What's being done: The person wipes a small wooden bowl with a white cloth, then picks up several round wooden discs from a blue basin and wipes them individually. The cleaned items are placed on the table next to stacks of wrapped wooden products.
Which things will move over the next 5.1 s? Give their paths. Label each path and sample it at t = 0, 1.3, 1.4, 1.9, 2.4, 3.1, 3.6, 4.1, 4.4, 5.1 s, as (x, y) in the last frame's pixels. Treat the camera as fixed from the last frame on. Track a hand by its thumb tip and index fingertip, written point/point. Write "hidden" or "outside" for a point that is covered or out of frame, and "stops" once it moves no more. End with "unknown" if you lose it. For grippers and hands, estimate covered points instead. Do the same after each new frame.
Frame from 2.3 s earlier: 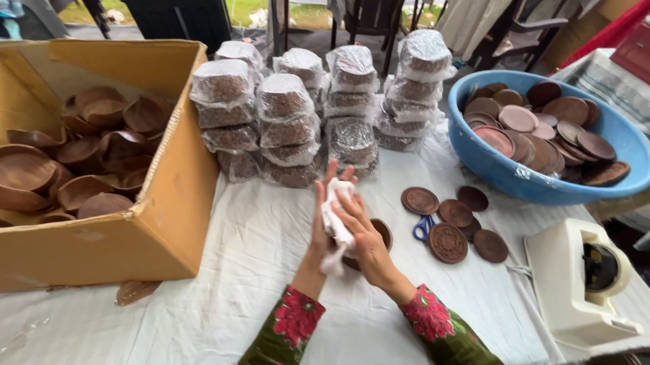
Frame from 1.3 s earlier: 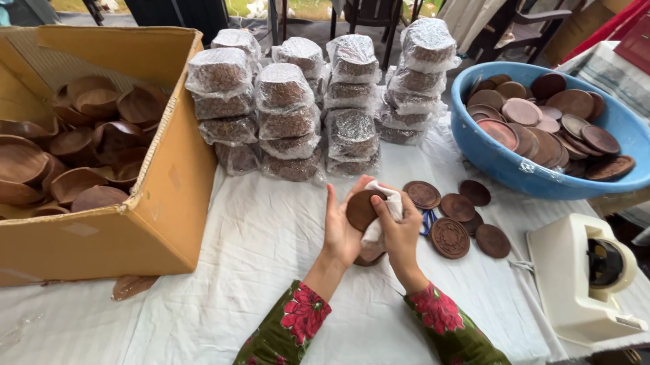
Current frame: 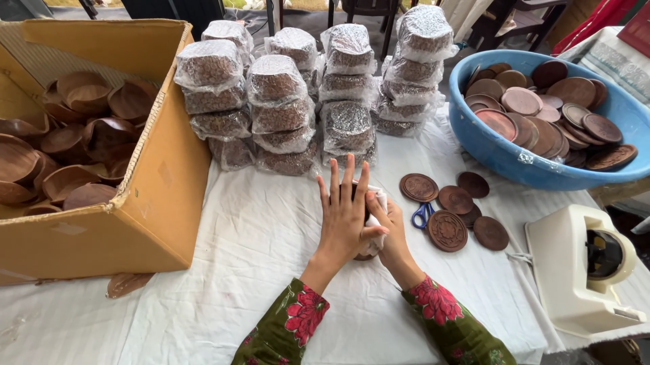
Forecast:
white cloth: (377, 211) (355, 209) (364, 205) (372, 211) (366, 178) (406, 185) (439, 169) (450, 189) (449, 186) (332, 219)
brown wooden coaster: (352, 195) hidden hidden (340, 205) (361, 203) (367, 200) (355, 240) stops
left hand: (391, 230)/(362, 164) (323, 194)/(339, 155) (351, 214)/(343, 158) (331, 177)/(317, 156) (381, 223)/(358, 169) (384, 213)/(359, 166) (372, 245)/(356, 194) (348, 204)/(344, 185) (347, 205)/(344, 187) (292, 184)/(339, 173)
right hand: (372, 194)/(358, 188) (362, 206)/(351, 178) (369, 210)/(351, 198) (360, 196)/(355, 195) (389, 190)/(362, 173) (387, 178)/(390, 170) (434, 161)/(439, 155) (437, 193)/(453, 179) (441, 191)/(452, 182) (330, 235)/(319, 194)

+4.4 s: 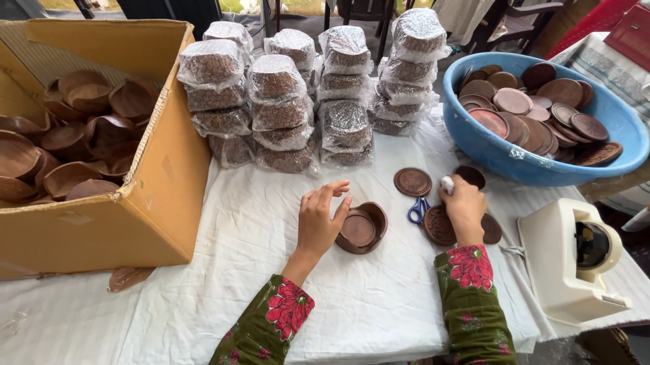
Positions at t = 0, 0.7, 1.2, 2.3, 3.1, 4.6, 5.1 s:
white cloth: (447, 185) (336, 213) (380, 178) (384, 195) (347, 194) (384, 188) (391, 183)
reddish carved wooden coaster: hidden hidden (386, 210) (365, 201) hidden (361, 195) (363, 194)
left hand: (349, 200)/(347, 183) (296, 180)/(341, 170) (397, 238)/(385, 185) (371, 218)/(362, 178) (319, 184)/(354, 178) (371, 221)/(342, 167) (374, 221)/(348, 169)
right hand: (438, 190)/(449, 181) (333, 229)/(323, 189) (389, 184)/(375, 174) (377, 187)/(364, 180) (343, 210)/(351, 170) (375, 184)/(371, 172) (380, 179)/(379, 168)

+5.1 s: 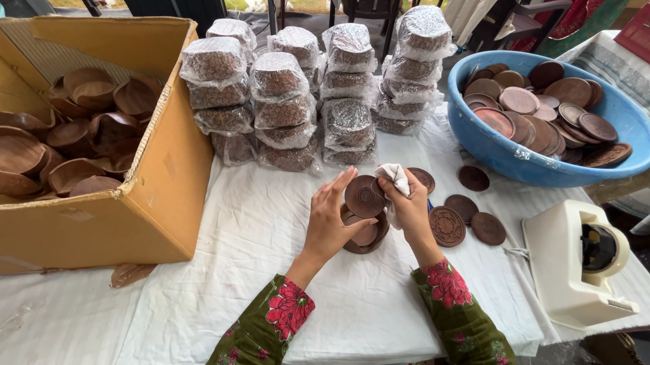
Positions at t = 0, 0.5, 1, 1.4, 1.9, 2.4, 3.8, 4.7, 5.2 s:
white cloth: (393, 185) (437, 165) (432, 178) (461, 194) (452, 194) (431, 167) (364, 172) (328, 211) (363, 174)
reddish carved wooden coaster: (365, 196) (356, 223) (360, 228) stops
dark carved wooden coaster: (461, 209) (461, 209) (461, 209) (461, 209) hidden hidden (366, 204) (345, 187) (365, 201)
left hand: (375, 223)/(349, 170) (366, 225)/(355, 182) (370, 230)/(367, 205) (366, 216)/(361, 183) (364, 216)/(362, 185) (353, 194)/(360, 181) (381, 239)/(361, 176) (293, 184)/(349, 175) (388, 249)/(365, 181)
right hand: (382, 180)/(381, 168) (425, 165)/(435, 154) (430, 183)/(435, 168) (455, 201)/(468, 195) (435, 204)/(459, 191) (425, 171)/(433, 150) (384, 183)/(364, 168) (327, 228)/(328, 188) (391, 181)/(360, 170)

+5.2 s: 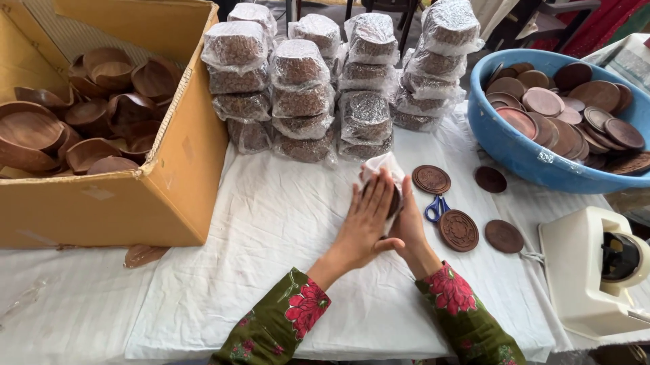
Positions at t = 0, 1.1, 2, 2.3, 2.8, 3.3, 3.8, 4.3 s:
white cloth: (382, 171) (416, 186) (465, 174) (511, 180) (493, 185) (505, 183) (401, 185) (357, 201)
dark carved wooden coaster: (386, 199) (385, 192) (379, 224) (379, 226) (377, 226) stops
dark maroon wooden coaster: (491, 179) (491, 179) (491, 179) (491, 179) (491, 179) (499, 179) (380, 167) (343, 208)
left hand: (405, 248)/(385, 178) (392, 219)/(370, 166) (382, 248)/(380, 199) (382, 248)/(380, 198) (378, 245)/(369, 203) (388, 215)/(371, 181) (334, 175)/(347, 161) (340, 179)/(368, 166)
right hand: (411, 180)/(379, 167) (403, 180)/(403, 173) (460, 163)/(464, 158) (503, 181)/(516, 178) (478, 189)/(502, 185) (499, 186)/(509, 184) (406, 182)/(409, 170) (351, 208)/(360, 168)

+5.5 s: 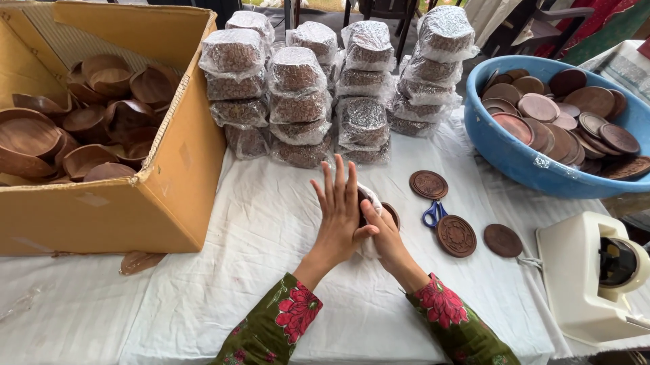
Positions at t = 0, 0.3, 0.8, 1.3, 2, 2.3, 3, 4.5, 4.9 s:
white cloth: (370, 211) (380, 212) (341, 213) (357, 214) (383, 204) (403, 195) (449, 177) (460, 174) (357, 203)
dark maroon wooden coaster: (360, 203) (353, 208) hidden hidden (365, 208) (377, 204) (370, 226) (360, 227) (360, 227)
plain dark brown wooden coaster: (503, 240) (503, 240) (503, 240) (503, 240) (503, 240) (503, 240) (503, 240) (425, 188) (352, 204)
left hand: (380, 232)/(345, 165) (322, 179)/(326, 155) (326, 186)/(365, 173) (333, 197)/(346, 169) (388, 229)/(357, 161) (388, 231)/(365, 169) (380, 246)/(368, 187) (363, 194)/(356, 170) (318, 180)/(365, 175)
right hand: (368, 203)/(351, 195) (373, 198)/(362, 194) (338, 228)/(342, 190) (363, 207)/(360, 176) (378, 195)/(369, 195) (391, 188)/(391, 179) (437, 176)/(445, 171) (438, 180)/(450, 162) (346, 220)/(358, 177)

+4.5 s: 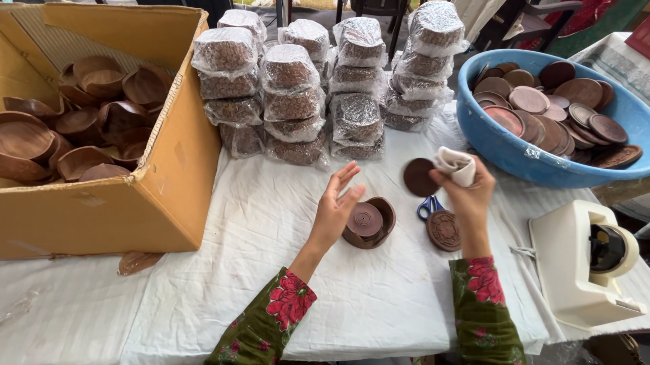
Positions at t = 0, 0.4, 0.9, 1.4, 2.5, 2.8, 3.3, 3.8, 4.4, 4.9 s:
white cloth: (456, 165) (355, 196) (380, 194) (376, 207) (336, 209) (379, 196) (384, 201) (403, 188) (384, 217) (401, 193)
plain dark brown wooden coaster: (421, 177) (350, 195) (353, 188) (356, 182) (364, 183) (372, 205) (366, 190) (380, 191) (377, 197) (369, 197)
left hand: (360, 187)/(353, 163) (316, 174)/(362, 169) (357, 208)/(373, 172) (379, 228)/(365, 163) (313, 178)/(370, 173) (355, 205)/(378, 181) (397, 244)/(374, 174) (386, 217)/(368, 167) (380, 219)/(382, 177) (377, 219)/(377, 175)
right hand: (434, 172)/(446, 154) (344, 213)/(355, 170) (387, 189)/(384, 156) (375, 193)/(362, 182) (331, 235)/(334, 192) (384, 187)/(381, 159) (384, 191)/(370, 178) (393, 180)/(383, 185) (402, 191)/(377, 183) (386, 187)/(382, 184)

